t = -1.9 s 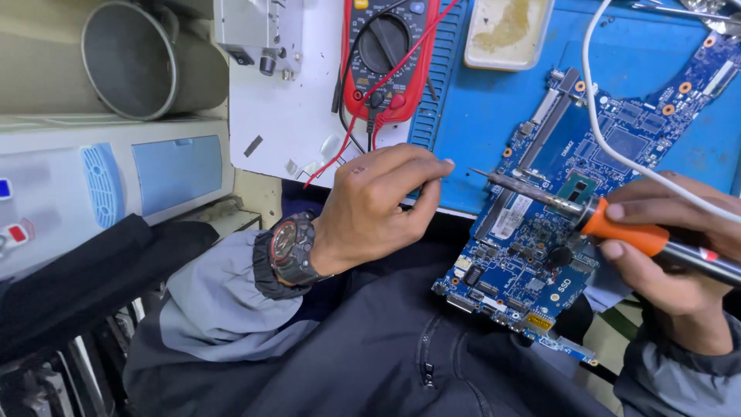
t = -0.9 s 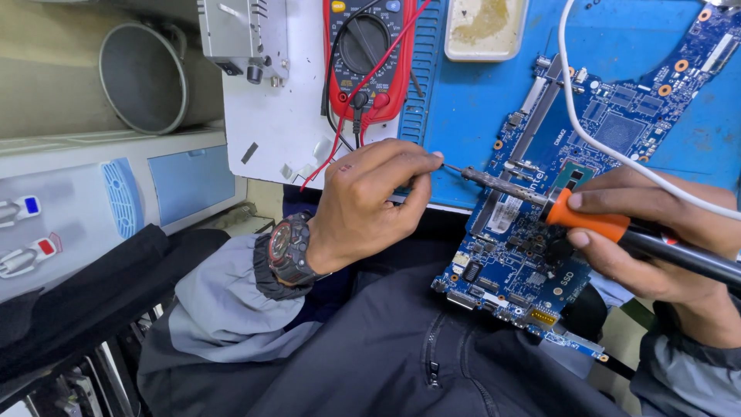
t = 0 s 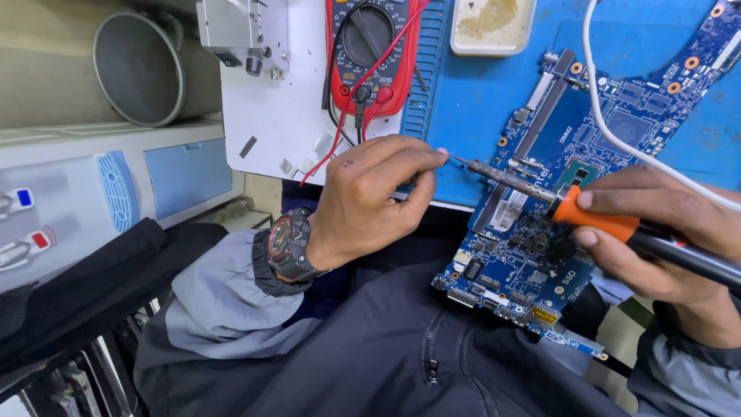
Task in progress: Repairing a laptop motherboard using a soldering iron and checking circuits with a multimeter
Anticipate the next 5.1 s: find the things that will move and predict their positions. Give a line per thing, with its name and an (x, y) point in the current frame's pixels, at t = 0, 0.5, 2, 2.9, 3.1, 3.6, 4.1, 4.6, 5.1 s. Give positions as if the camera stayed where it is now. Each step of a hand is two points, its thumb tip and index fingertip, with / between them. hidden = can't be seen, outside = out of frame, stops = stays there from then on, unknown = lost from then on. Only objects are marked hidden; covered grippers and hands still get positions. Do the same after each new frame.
soldering iron with orange and black handle: (588, 214) (586, 216) (582, 218) (595, 218) (596, 222) (602, 216) (604, 217) (604, 213) (605, 209)
small black electronic component: hidden hidden hidden hidden hidden (463, 285) (468, 251) (447, 162) (452, 162)
left hand: (426, 160)/(441, 162) (426, 161)/(440, 162) (426, 160)/(440, 162) (289, 304)/(269, 314) (368, 340)/(376, 320) (442, 284)/(447, 279) (442, 247)/(451, 244) (448, 179)/(447, 174) (438, 178)/(449, 172)
right hand: (578, 238)/(586, 199) (579, 238)/(586, 201) (570, 241)/(571, 205) (597, 242)/(592, 198) (595, 235)/(591, 202) (597, 243)/(597, 195) (599, 243)/(598, 197) (598, 240)/(597, 196) (611, 230)/(597, 190)

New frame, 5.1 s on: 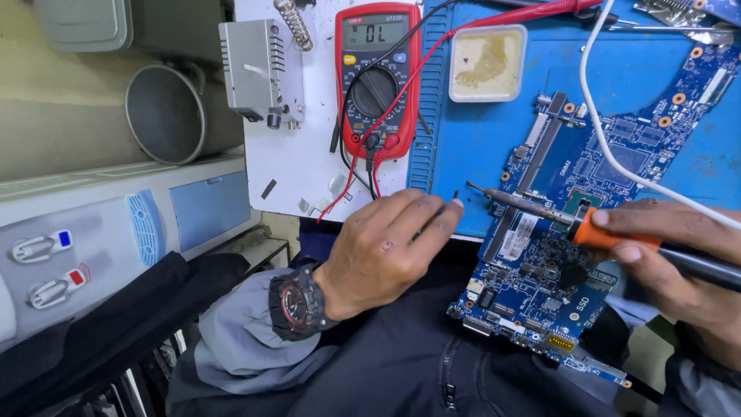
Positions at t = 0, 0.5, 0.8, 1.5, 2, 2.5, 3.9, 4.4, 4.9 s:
soldering iron with orange and black handle: (609, 232) (621, 235) (625, 218) (612, 218) (611, 218) (613, 218) (625, 216) stops
left hand: (444, 210)/(454, 204) (443, 208)/(451, 192) (430, 205)/(439, 201) (421, 205)/(429, 210) (419, 205)/(426, 212) (420, 204)/(428, 210) (431, 207)/(431, 211) stops
right hand: (616, 252)/(600, 214) (635, 243)/(617, 214) (642, 206)/(626, 194) (617, 211)/(608, 201) (614, 212)/(605, 201) (622, 210)/(613, 201) (639, 211)/(627, 200) (632, 209)/(619, 200) (640, 212)/(627, 199)

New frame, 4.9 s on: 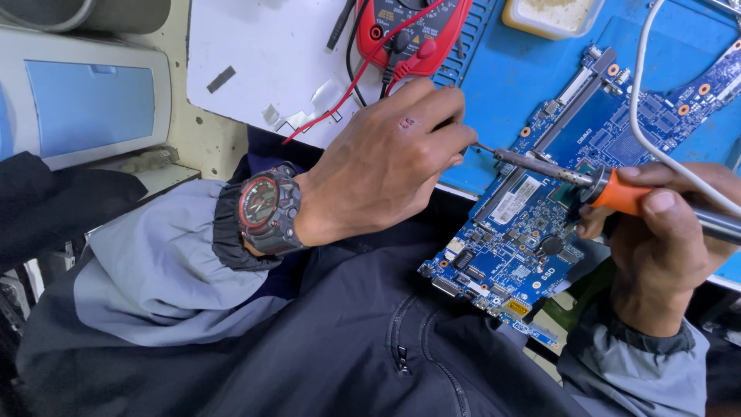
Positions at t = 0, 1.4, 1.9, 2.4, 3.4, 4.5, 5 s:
small black electronic component: (476, 147) (475, 148) (475, 146) (479, 142) (489, 132) (494, 140) (498, 139)
left hand: (448, 144)/(453, 149) (454, 150)/(450, 151) (453, 151)/(452, 151) (453, 149)/(455, 148) (480, 150)/(486, 148) (486, 146)/(491, 123) (484, 144)/(495, 123)
right hand: (647, 192)/(631, 178) (645, 190)/(628, 176) (645, 190)/(626, 174) (645, 186)/(630, 173) (653, 188)/(628, 168) (622, 200)/(612, 176) (617, 199)/(608, 177)

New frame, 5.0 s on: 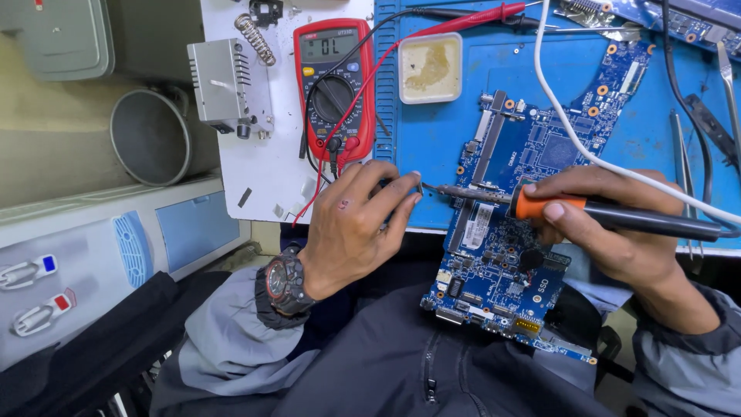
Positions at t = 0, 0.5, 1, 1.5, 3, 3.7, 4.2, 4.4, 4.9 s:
soldering iron with orange and black handle: (542, 205) (542, 207) (542, 209) (546, 208) (542, 212) (565, 209) (556, 215) (556, 211) (561, 210)
small black electronic component: (419, 186) (419, 187) (419, 187) (418, 188) (419, 187) (431, 195) (427, 208) (426, 209) hidden
left hand: (414, 192)/(416, 175) (417, 193)/(415, 177) (417, 191)/(414, 179) (416, 192)/(412, 178) (418, 193)/(414, 180) (426, 198)/(427, 188) (428, 211)/(418, 208) (423, 211)/(417, 209) (428, 212)/(437, 195)
right hand: (543, 205)/(533, 188) (546, 206)/(531, 186) (543, 205)/(531, 190) (550, 206)/(540, 189) (544, 210)/(532, 192) (570, 199)/(547, 191) (558, 216)/(536, 203) (560, 210)/(539, 198) (561, 211)/(545, 196)

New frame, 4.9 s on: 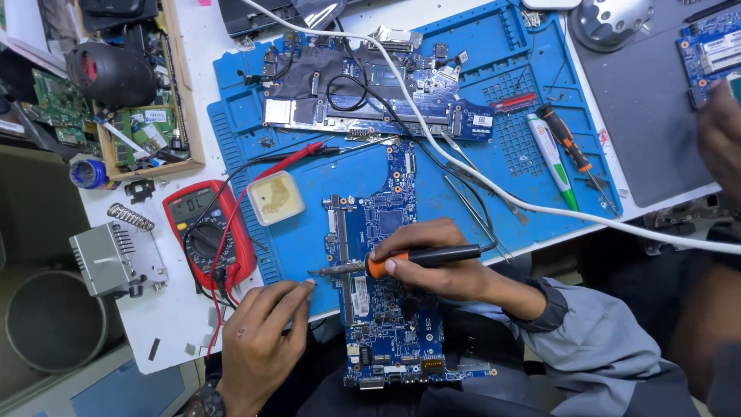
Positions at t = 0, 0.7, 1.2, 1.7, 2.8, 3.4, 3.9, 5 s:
left hand: (310, 297)/(310, 282) (309, 296)/(310, 278) (312, 290)/(308, 280) (313, 291)/(307, 287) (294, 295)/(305, 273) (294, 293)/(306, 276) (292, 295)/(300, 281) (296, 288)/(293, 282)

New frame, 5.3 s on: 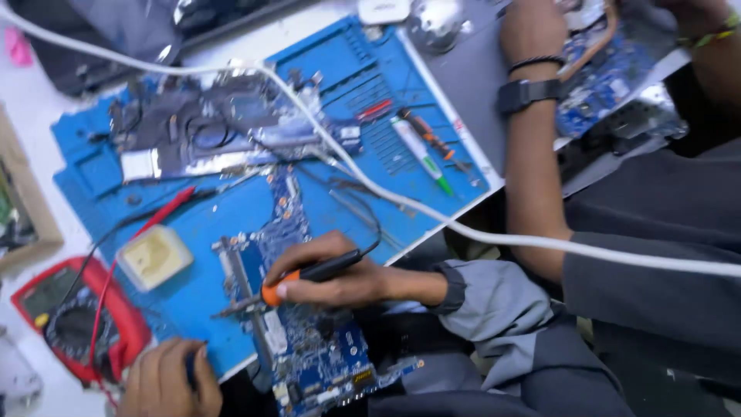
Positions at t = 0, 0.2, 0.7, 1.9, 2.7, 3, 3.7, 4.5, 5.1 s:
soldering iron with orange and black handle: (281, 288) (287, 286) (285, 287) (300, 278) (298, 282) (299, 283) (282, 256) (396, 64) (351, 73)
small black electronic component: hidden hidden hidden (150, 358) (171, 356) (172, 357) hidden hidden hidden
left hand: (202, 342)/(198, 340) (209, 338)/(206, 335) (207, 341)/(204, 330) (136, 364)/(153, 351) (159, 357)/(171, 350) (159, 358)/(171, 352) (197, 399)/(192, 398) (218, 392)/(218, 390) (227, 379)/(232, 371)
right hand: (280, 288)/(267, 282) (282, 286)/(267, 280) (283, 285)/(267, 279) (301, 279)/(289, 266) (299, 278)/(287, 270) (300, 282)/(289, 273) (276, 270)/(273, 241) (402, 61)/(406, 34) (345, 76)/(346, 54)

